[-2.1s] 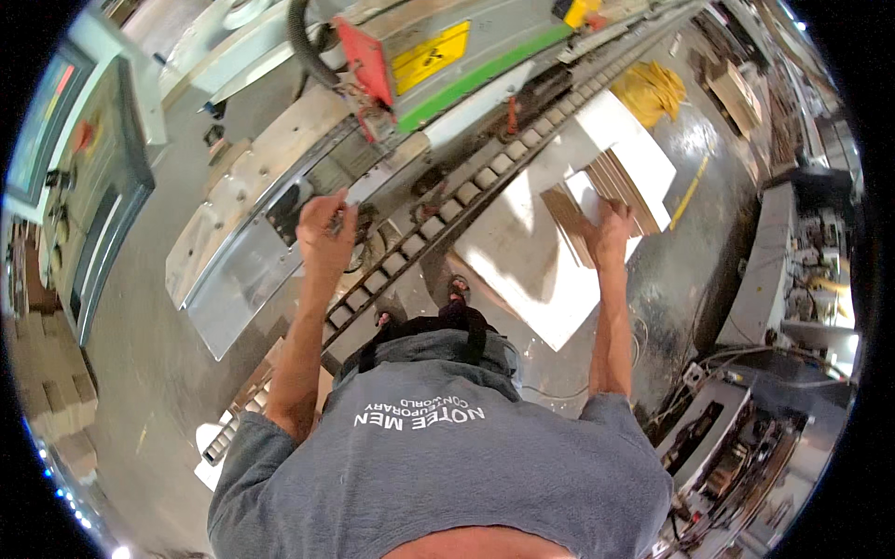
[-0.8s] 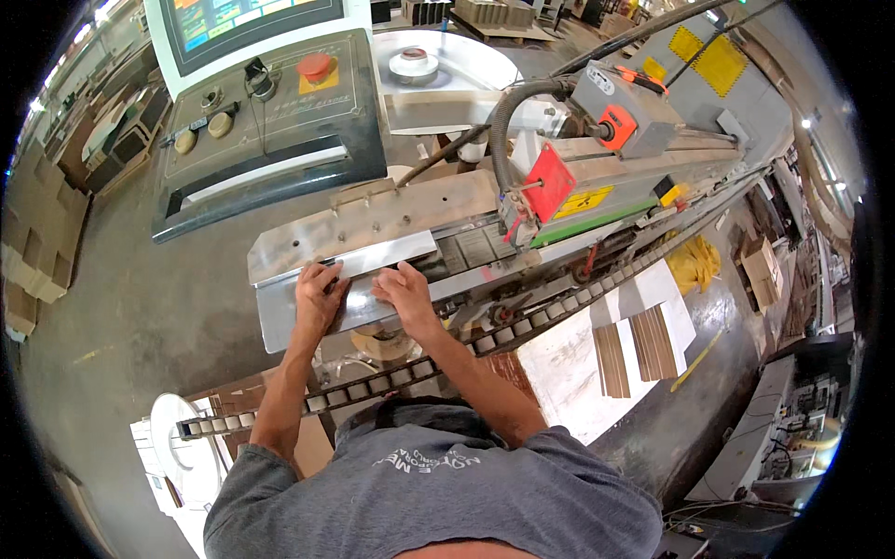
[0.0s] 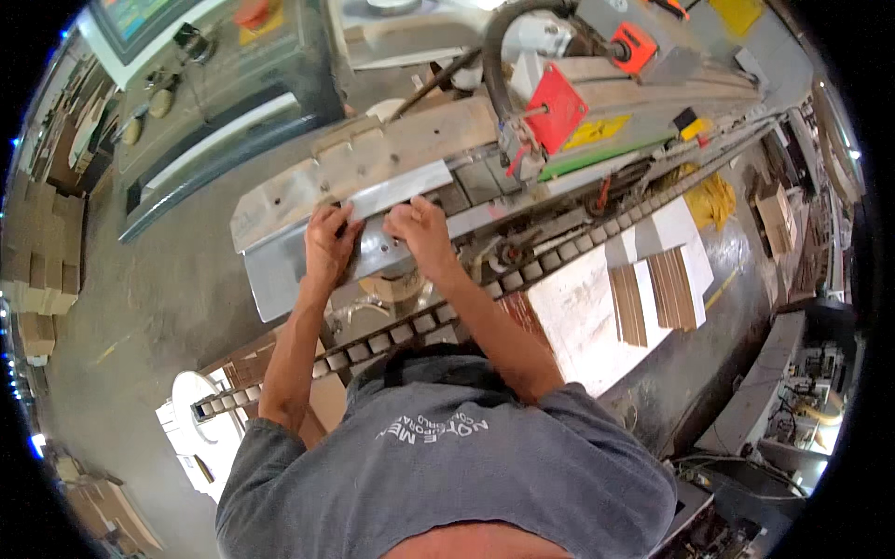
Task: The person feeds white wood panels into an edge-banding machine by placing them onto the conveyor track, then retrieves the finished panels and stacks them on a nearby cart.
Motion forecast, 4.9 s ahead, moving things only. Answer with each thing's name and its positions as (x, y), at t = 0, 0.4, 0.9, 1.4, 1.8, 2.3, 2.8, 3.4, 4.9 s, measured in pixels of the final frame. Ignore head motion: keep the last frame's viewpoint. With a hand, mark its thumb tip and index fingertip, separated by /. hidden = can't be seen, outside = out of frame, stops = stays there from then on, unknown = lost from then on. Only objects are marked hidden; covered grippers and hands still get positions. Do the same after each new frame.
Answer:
white wood panel: (392, 191) (446, 170) (469, 166) hidden hidden hidden hidden hidden hidden
white wood panel: hidden hidden hidden (638, 286) (440, 220) (365, 203) (367, 199) (440, 172) hidden
left hand: (358, 225)/(350, 209) (420, 196)/(416, 181) (474, 176)/(467, 157) (510, 266)/(516, 233) (417, 261)/(416, 228) (336, 240)/(327, 219) (338, 232)/(331, 217) (405, 201)/(401, 189) (389, 264)/(382, 226)
right hand: (393, 214)/(400, 221) (459, 186)/(458, 189) (615, 270)/(635, 254) (627, 294)/(635, 284) (457, 242)/(443, 233) (373, 220)/(385, 229) (373, 215)/(384, 227) (453, 186)/(453, 195) (425, 222)/(411, 225)

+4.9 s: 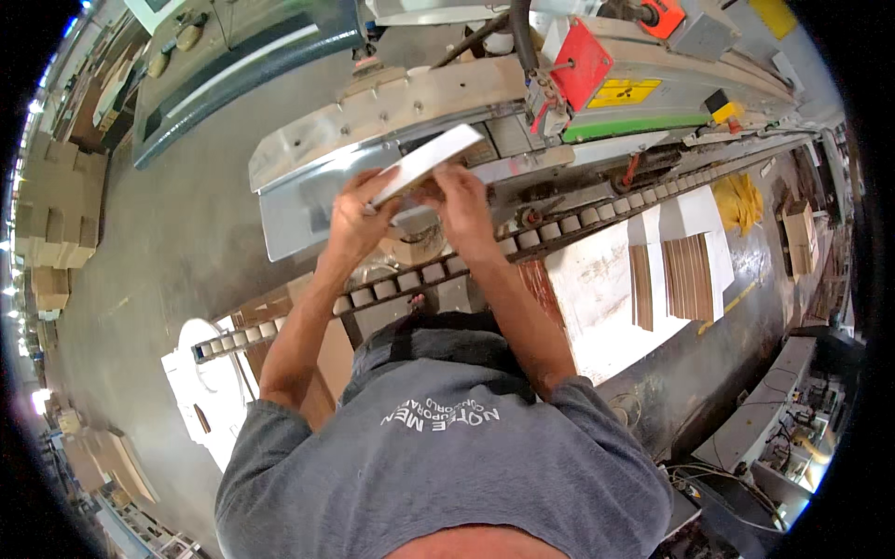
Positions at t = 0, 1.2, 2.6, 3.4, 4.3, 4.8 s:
white wood panel: (422, 162) (400, 144) hidden hidden hidden hidden
white wood panel: hidden hidden (650, 273) (402, 152) (401, 143) (466, 125)
left hand: (402, 210)/(398, 171) (360, 176)/(358, 158) (484, 173)/(482, 156) (374, 189)/(373, 166) (364, 174)/(360, 158) (432, 150)/(429, 136)
right hand: (442, 168)/(427, 172) (409, 156)/(416, 170) (643, 285)/(661, 272) (421, 177)/(412, 179) (409, 157)/(421, 174) (478, 137)/(479, 144)

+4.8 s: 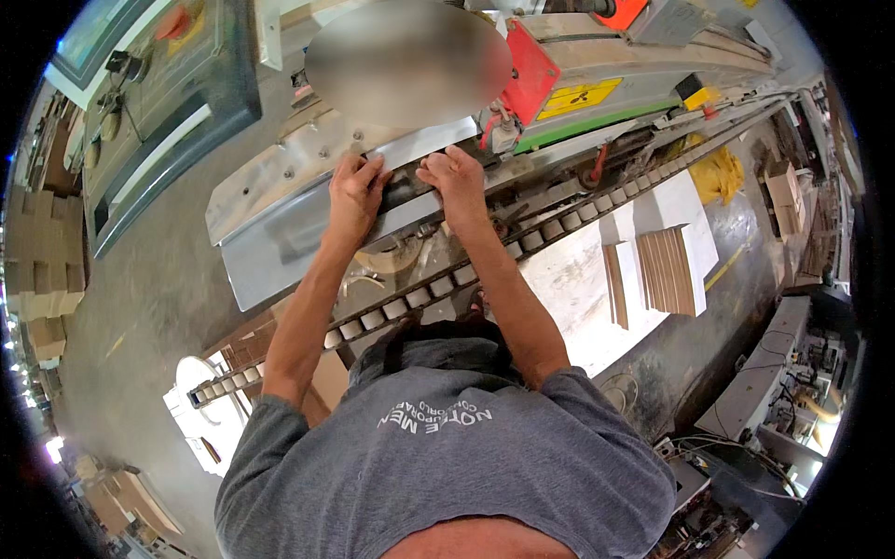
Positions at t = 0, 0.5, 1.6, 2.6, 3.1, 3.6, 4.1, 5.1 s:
white wood panel: (417, 145) (443, 128) hidden hidden hidden hidden hidden hidden
white wood panel: hidden hidden (347, 189) (357, 172) (418, 144) (451, 128) hidden hidden
white wood panel: hidden hidden hidden hidden hidden hidden (620, 271) (356, 171)
left hand: (384, 176)/(379, 162) (450, 141)/(445, 124) (328, 224)/(322, 202) (323, 207)/(316, 194) (388, 174)/(383, 160) (453, 137)/(455, 122) (462, 232)/(455, 194) (321, 214)/(309, 197)
right hand: (429, 158)/(432, 165) (575, 232)/(586, 214) (366, 212)/(371, 198) (364, 188)/(378, 199) (433, 158)/(434, 156) (568, 232)/(579, 212) (622, 265)/(627, 256) (351, 197)/(361, 198)

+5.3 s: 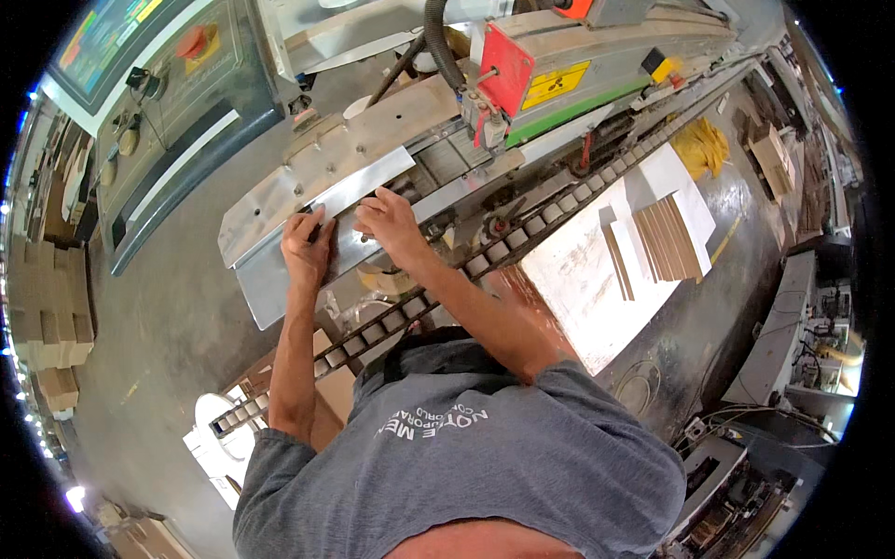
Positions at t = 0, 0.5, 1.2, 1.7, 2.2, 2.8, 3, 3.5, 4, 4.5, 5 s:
white wood panel: (359, 184) (370, 180) (441, 141) hidden hidden hidden hidden hidden hidden hidden hidden
white wood panel: (626, 257) (626, 257) (626, 257) (621, 247) (490, 211) (343, 197) (348, 194) (359, 187) (418, 150) (450, 135) hidden
left hand: (332, 225)/(322, 209) (337, 218)/(331, 205) (426, 164)/(421, 155) (429, 166)/(423, 145) (467, 260)/(463, 222) (332, 233)/(318, 218) (331, 227)/(320, 215) (340, 221)/(329, 208) (393, 184)/(385, 171) (446, 153)/(437, 137) (407, 200)/(397, 181)
right hand: (359, 207)/(374, 211) (369, 203)/(387, 209) (462, 179)/(467, 160) (615, 261)/(632, 245) (507, 215)/(496, 209) (364, 211)/(371, 197) (363, 211)/(369, 198) (369, 203)/(378, 208) (424, 169)/(432, 176) (536, 217)/(540, 194) (620, 254)/(635, 242)

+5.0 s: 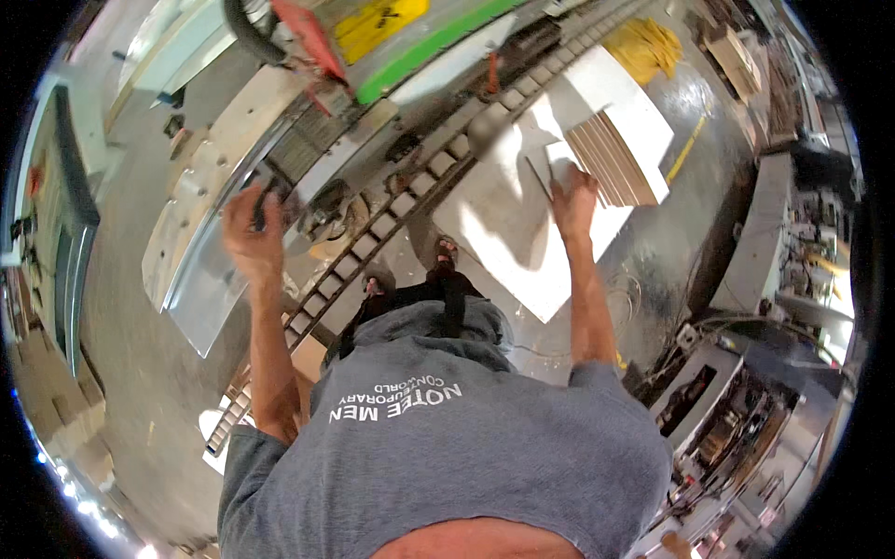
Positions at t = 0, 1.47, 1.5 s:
white wood panel: (554, 184) (227, 202) (226, 202)
left hand: (280, 196)/(264, 179) (228, 238)/(212, 229) (228, 238)/(212, 228)
right hand: (555, 185)/(573, 168) (242, 220)/(261, 219) (241, 219)/(261, 218)

